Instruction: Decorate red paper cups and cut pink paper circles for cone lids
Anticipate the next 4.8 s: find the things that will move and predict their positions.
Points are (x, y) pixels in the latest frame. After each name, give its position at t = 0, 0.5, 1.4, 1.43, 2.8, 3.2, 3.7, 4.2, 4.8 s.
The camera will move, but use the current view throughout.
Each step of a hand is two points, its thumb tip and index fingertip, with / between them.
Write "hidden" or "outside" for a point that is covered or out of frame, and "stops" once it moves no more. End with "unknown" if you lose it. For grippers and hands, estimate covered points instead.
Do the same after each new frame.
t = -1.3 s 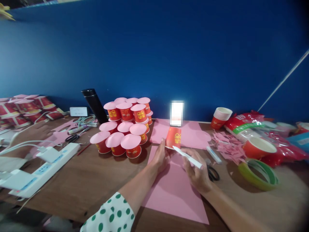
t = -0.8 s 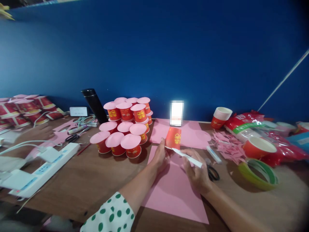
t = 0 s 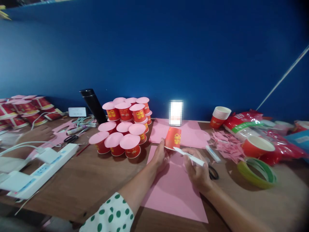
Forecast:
white marker pen: (189, 157) (190, 156) (191, 156) (191, 156) (193, 156) stops
left hand: (164, 137)/(173, 137) (163, 138)/(172, 137) (164, 138)/(172, 137) (164, 138)/(173, 137) (165, 138)/(172, 137) (164, 138)/(173, 138) (164, 138)/(171, 138) (175, 146)/(172, 136) (171, 142)/(174, 141)
right hand: (186, 156)/(182, 154) (187, 155)/(183, 153) (188, 155)/(185, 154) (188, 155)/(185, 154) (190, 154)/(187, 157) (190, 154)/(187, 154) (190, 154)/(186, 156) (192, 153)/(188, 155) (190, 154)/(189, 157)

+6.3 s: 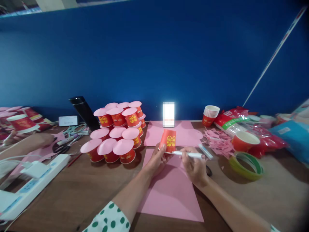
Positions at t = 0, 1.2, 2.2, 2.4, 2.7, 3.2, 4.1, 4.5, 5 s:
white marker pen: (187, 154) (188, 153) (190, 152) (190, 152) (189, 152) (194, 152) (184, 148) stops
left hand: (164, 144)/(167, 143) (164, 144)/(169, 142) (164, 144)/(169, 143) (164, 144)/(170, 143) (163, 143)/(169, 141) (161, 141)/(173, 144) (164, 143)/(173, 140) (161, 141)/(174, 141) (158, 140)/(173, 140)
right hand: (184, 152)/(181, 155) (185, 151)/(182, 156) (188, 150)/(184, 153) (188, 150)/(184, 153) (186, 150)/(183, 155) (191, 150)/(186, 153) (178, 151)/(178, 140) stops

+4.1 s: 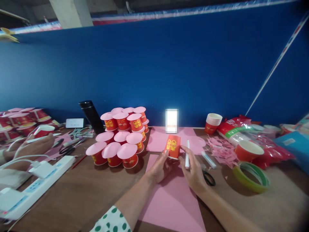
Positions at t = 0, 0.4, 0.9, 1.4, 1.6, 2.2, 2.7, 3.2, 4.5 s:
left hand: (167, 149)/(176, 147) (164, 147)/(177, 148) (162, 146)/(176, 147) stops

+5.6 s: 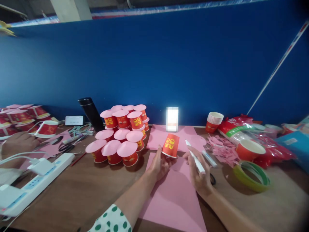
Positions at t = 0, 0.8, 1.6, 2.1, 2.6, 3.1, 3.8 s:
white marker pen: (195, 158) (190, 161) (189, 161) (189, 161) (190, 160) stops
right hand: (190, 158)/(187, 148) (188, 159)/(186, 161) (187, 159)/(185, 162) (186, 159)/(184, 162) (188, 158)/(185, 161) stops

